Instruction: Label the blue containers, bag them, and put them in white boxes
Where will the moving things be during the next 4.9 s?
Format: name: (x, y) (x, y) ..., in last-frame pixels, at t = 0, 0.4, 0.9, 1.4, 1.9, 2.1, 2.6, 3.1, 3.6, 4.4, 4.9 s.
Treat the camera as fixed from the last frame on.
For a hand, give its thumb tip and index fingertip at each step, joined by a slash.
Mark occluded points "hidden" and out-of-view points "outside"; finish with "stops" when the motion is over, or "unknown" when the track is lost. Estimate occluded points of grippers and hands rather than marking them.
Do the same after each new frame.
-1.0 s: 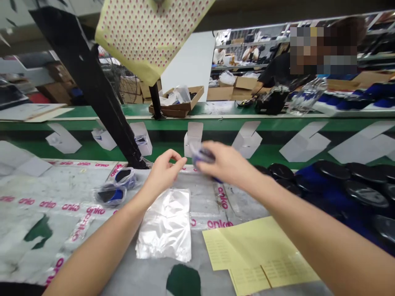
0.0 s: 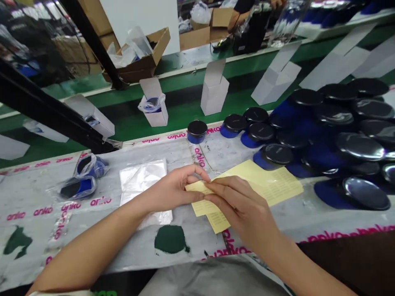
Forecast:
blue container with black lid: (197, 132) (197, 132) (197, 132) (197, 132) (193, 165) (193, 168) (192, 168) (192, 167) (193, 168) (190, 163) (190, 163)
yellow label sheet: (227, 179) (225, 169) (223, 169) (213, 181) (208, 178) stops
left hand: (210, 198)/(209, 184) (211, 198)/(204, 187) (207, 198)/(209, 185) (198, 201)/(205, 189) (192, 179)/(194, 154) (192, 177)/(198, 156) (191, 176)/(198, 155) (192, 177)/(197, 156) (192, 175)/(200, 156) (144, 177)/(139, 175) (134, 172)/(134, 176)
right hand: (212, 193)/(207, 188) (217, 193)/(208, 193) (211, 190)/(209, 196) (201, 148)/(200, 132) (194, 173)/(190, 149) (198, 168)/(200, 171) (198, 168)/(198, 174) (197, 168)/(197, 174) (194, 165)/(195, 153) (163, 221)/(152, 206) (162, 230)/(150, 215)

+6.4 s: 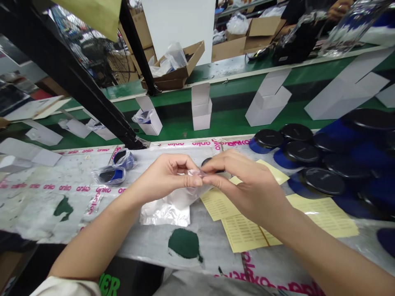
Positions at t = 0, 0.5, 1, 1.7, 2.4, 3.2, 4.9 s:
blue container with black lid: (208, 164) (208, 164) (208, 164) (211, 160) (204, 152) (171, 99) (164, 117)
clear plastic bag: (190, 186) (203, 223) (212, 186) (210, 156) (205, 152) (171, 99) (164, 117)
left hand: (207, 185)/(196, 181) (219, 202)/(215, 201) (202, 170)/(199, 177) (211, 171)/(201, 142) (198, 147)/(204, 144) (174, 157)/(172, 156) (173, 132)/(171, 125)
right hand: (208, 170)/(203, 174) (225, 193)/(225, 182) (231, 170)/(231, 159) (218, 165)/(217, 152) (209, 168)/(203, 139) (173, 108)/(176, 102) (196, 126)/(188, 105)

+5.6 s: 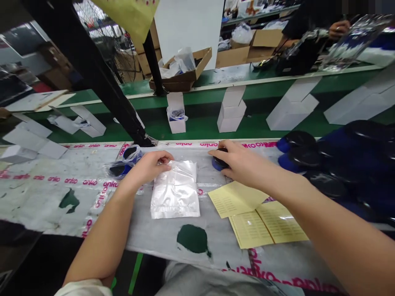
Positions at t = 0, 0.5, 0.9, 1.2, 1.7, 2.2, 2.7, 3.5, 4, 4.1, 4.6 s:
blue container with black lid: (220, 160) (225, 159) (225, 159) (225, 159) (225, 159) (225, 159) (225, 159) (226, 154) (225, 157) (223, 159) (207, 154)
clear plastic bag: hidden (174, 186) (173, 180) (174, 159) (209, 176) (239, 172) (229, 175) (227, 153) (225, 158) (223, 159) (207, 154)
left hand: (170, 166)/(173, 162) (171, 171)/(170, 168) (162, 155)/(165, 155) (164, 141)/(160, 127) (214, 164)/(214, 144) (237, 153)/(227, 138) (218, 161)/(216, 155) (215, 163)/(217, 146) (218, 143)/(219, 154) (199, 145)/(198, 149) (176, 167)/(181, 165)
right hand: (227, 164)/(212, 153) (192, 222)/(179, 205) (192, 234)/(180, 210) (190, 212)/(181, 204) (214, 157)/(213, 161) (232, 148)/(232, 151) (239, 164)/(238, 166) (235, 161)/(235, 152) (231, 153)/(224, 149) (231, 150)/(223, 152) (202, 156)/(196, 148)

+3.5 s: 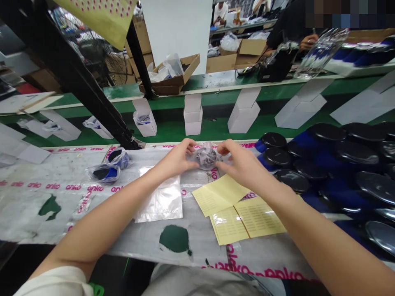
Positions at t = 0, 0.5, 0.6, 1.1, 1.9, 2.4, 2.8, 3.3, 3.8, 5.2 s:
blue container with black lid: (207, 156) (205, 159) (204, 161) (189, 156) (174, 117) (171, 122) (160, 119) stops
bagged blue container: (118, 157) (118, 157) (118, 157) (118, 157) (118, 157) (118, 157) (118, 157) (118, 157) (115, 159) (209, 108)
bagged blue container: (106, 173) (106, 173) (106, 173) (106, 173) (106, 173) (106, 173) (106, 173) (106, 173) (104, 175) (187, 147)
clear plastic bag: (207, 155) (203, 159) (203, 161) (187, 156) (173, 117) (171, 123) (160, 119) stops
left hand: (198, 165)/(199, 148) (198, 146)/(200, 156) (181, 147)/(182, 152) (161, 169)/(167, 167) (162, 167)/(168, 167) (164, 167)/(168, 166) (158, 170)/(166, 168) (156, 166)/(158, 171) (119, 177)/(108, 154) (185, 156)/(185, 131)
right hand: (216, 162)/(215, 154) (211, 155)/(206, 151) (212, 152)/(206, 154) (186, 158)/(180, 151) (174, 137)/(172, 123) (174, 136)/(174, 122) (171, 212)/(169, 187) (169, 203)/(162, 177) (131, 163)/(124, 160) (195, 136)/(188, 125)

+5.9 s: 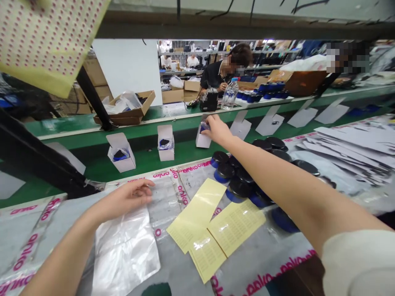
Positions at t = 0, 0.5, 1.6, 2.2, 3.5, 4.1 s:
bagged blue container: (204, 127) (168, 152) stops
yellow label sheet: (197, 214) (197, 214) (196, 214) (202, 205) (196, 208) (204, 209)
left hand: (153, 196)/(156, 188) (163, 213)/(165, 206) (173, 209)/(176, 202) (188, 223)/(188, 209) (191, 223)/(191, 213) (192, 217)/(184, 210)
right hand: (204, 132)/(206, 123) (214, 159)/(216, 155) (212, 215)/(208, 202) (194, 220)/(191, 216) (198, 221)/(191, 221) (203, 214)/(203, 215)

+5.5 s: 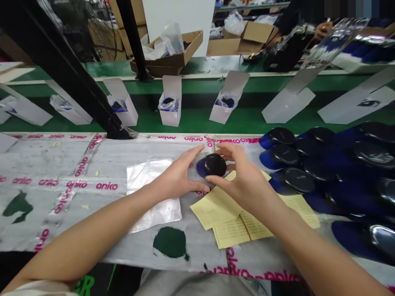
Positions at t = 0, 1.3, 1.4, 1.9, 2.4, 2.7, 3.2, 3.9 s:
blue container with black lid: (212, 166) (206, 175) (206, 174) (207, 172) (208, 161) stops
left hand: (212, 190)/(208, 147) (203, 185)/(206, 166) (203, 185)/(205, 166) (202, 182)/(205, 164) (165, 168)/(165, 158) (142, 169)/(137, 168) (156, 162)/(155, 154) (151, 182)/(156, 163)
right hand: (209, 176)/(213, 148) (214, 179)/(211, 181) (214, 178)/(211, 181) (216, 176)/(218, 181) (203, 166)/(203, 144) (168, 215)/(159, 213) (157, 218)/(160, 218) (168, 158)/(167, 161)

